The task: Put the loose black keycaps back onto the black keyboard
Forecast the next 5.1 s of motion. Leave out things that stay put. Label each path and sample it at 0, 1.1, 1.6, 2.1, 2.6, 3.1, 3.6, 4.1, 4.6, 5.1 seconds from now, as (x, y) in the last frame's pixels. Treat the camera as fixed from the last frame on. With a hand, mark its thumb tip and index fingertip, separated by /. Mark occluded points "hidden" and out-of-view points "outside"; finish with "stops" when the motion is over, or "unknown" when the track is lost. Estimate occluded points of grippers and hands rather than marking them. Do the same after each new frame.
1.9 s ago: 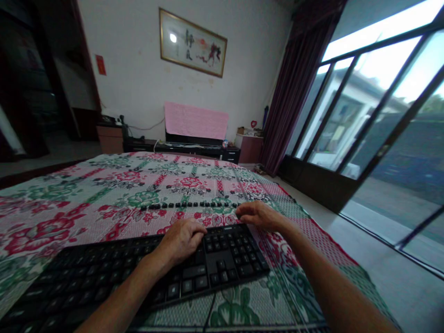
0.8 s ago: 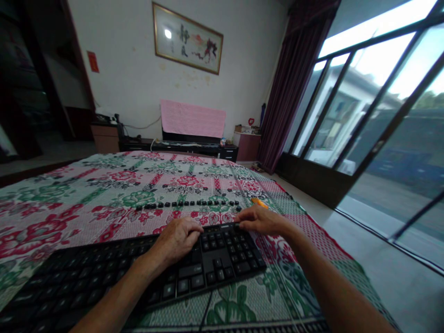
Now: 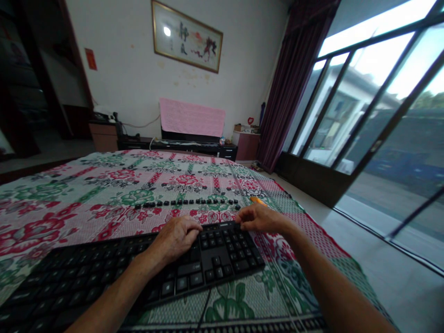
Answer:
black keycap: hidden hidden hidden hidden hidden hidden (237, 206) (240, 219) (240, 224) (241, 225)
right hand: (245, 228)/(237, 226) (245, 230)/(239, 232) (245, 233)/(239, 231) (243, 229)/(239, 231) (242, 229)/(241, 232) (249, 203)/(245, 205) (241, 210)/(238, 209) (244, 220)/(242, 222) (244, 231)/(242, 229) (249, 228)/(244, 230)

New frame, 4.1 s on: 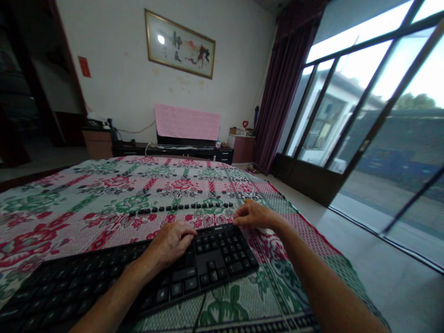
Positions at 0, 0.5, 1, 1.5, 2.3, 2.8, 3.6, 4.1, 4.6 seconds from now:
right hand: (238, 223)/(236, 225) (238, 234)/(236, 231) (243, 231)/(239, 232) stops

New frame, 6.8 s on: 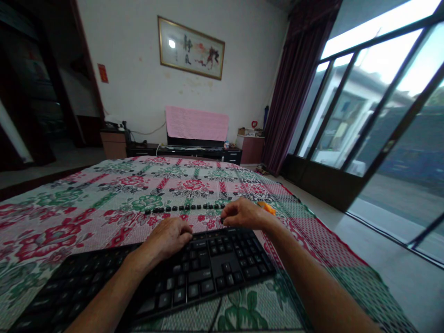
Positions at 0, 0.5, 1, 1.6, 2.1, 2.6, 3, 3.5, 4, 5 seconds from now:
black keycap: (222, 221) (222, 230) (223, 230) (221, 229) (221, 230) (221, 230) (223, 231) (222, 231) (220, 230) (224, 231)
right hand: (229, 223)/(223, 220) (229, 234)/(224, 232) (228, 231)/(226, 234) (226, 230)/(229, 234) (226, 230)/(229, 232) (226, 230)/(228, 232) (229, 232)/(228, 233) (227, 230)/(226, 233) (228, 230)/(225, 235) (232, 232)/(225, 233)

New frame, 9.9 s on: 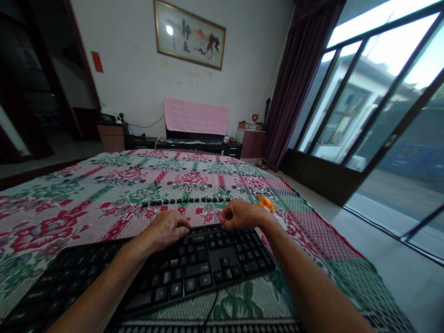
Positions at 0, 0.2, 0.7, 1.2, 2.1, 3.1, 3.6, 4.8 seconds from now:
right hand: (230, 227)/(227, 229) (230, 227)/(229, 229) (228, 226)/(229, 228) (228, 227)/(227, 226) (231, 224)/(225, 228) (232, 227)/(224, 227) (231, 227)/(224, 227) (229, 225)/(216, 222)

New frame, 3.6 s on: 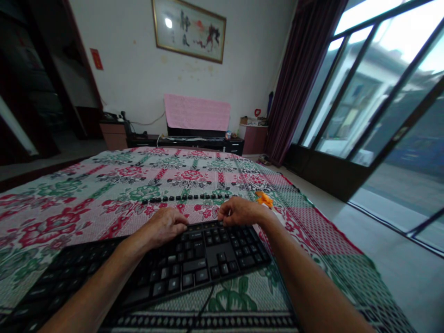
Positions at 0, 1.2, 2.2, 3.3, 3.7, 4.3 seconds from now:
right hand: (229, 223)/(221, 223) (225, 222)/(213, 218) (228, 221)/(211, 224) (227, 223)/(218, 224) stops

